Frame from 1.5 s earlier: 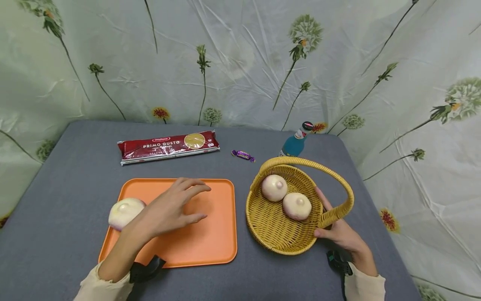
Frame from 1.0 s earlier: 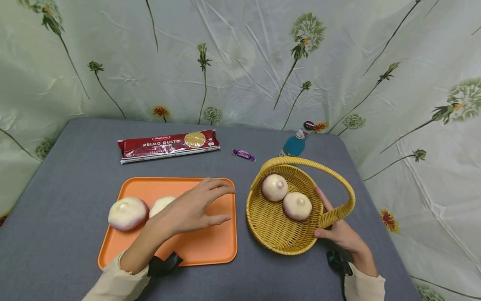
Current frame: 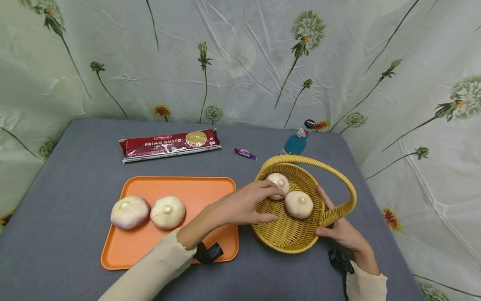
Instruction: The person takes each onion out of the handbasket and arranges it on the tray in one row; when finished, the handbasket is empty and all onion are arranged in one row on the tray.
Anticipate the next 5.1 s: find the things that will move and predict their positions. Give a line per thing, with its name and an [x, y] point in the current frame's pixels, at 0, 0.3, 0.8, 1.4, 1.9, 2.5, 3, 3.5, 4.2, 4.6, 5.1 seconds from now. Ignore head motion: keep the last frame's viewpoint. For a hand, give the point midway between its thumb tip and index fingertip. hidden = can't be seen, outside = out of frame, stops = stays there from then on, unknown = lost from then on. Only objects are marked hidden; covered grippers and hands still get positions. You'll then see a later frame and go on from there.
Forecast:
white and purple onion: [278, 185] [278, 185] [278, 185] [278, 185] [280, 187] [280, 187] [280, 188] [281, 187] [287, 190] [289, 196] [288, 200]
left hand: [280, 210] [290, 207] [296, 194] [292, 192] [287, 190] [285, 189] [284, 189] [286, 187] [294, 191] [298, 195] [298, 200]

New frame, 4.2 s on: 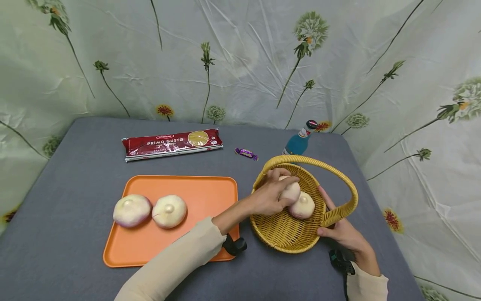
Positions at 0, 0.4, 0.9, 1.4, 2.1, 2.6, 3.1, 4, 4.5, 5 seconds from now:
white and purple onion: [289, 190] [291, 195] [291, 199] [286, 205] [276, 209] [261, 206] [241, 203] [221, 200] [212, 202] [205, 204]
left hand: [295, 191] [299, 195] [299, 200] [295, 206] [288, 211] [272, 210] [251, 207] [230, 201] [219, 203] [212, 204]

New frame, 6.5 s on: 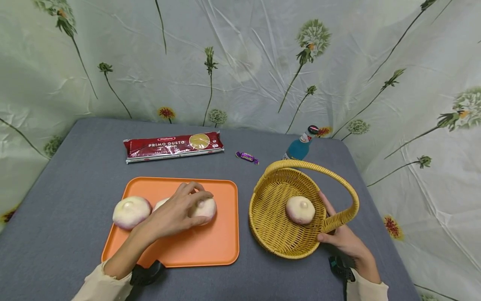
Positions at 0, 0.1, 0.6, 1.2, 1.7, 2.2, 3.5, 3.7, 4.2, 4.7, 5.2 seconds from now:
left hand: [208, 210] [208, 210] [210, 213] [210, 214] [207, 214] [206, 215] [209, 211] [211, 210] [225, 208] [244, 208] [263, 208]

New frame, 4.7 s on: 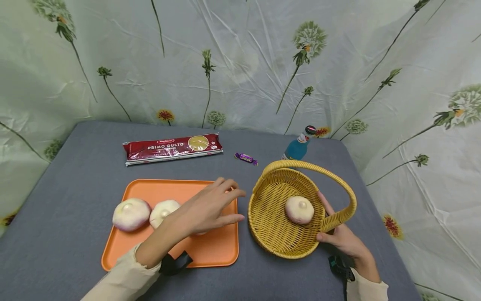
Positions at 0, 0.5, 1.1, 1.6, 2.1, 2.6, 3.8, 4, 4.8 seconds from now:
left hand: [243, 208] [262, 208] [282, 212] [297, 211] [308, 210] [312, 210] [309, 211] stops

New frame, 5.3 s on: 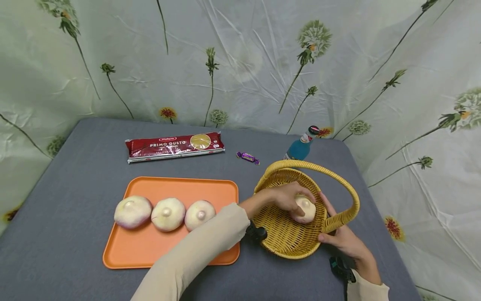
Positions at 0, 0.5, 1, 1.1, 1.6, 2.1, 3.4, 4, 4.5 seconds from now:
white and purple onion: [303, 210] [302, 212] [298, 213] [296, 213] [291, 217] [281, 220] [244, 214] [233, 210] [231, 210]
left hand: [308, 212] [307, 214] [302, 215] [301, 216] [297, 220] [286, 223] [250, 217] [237, 212] [235, 212]

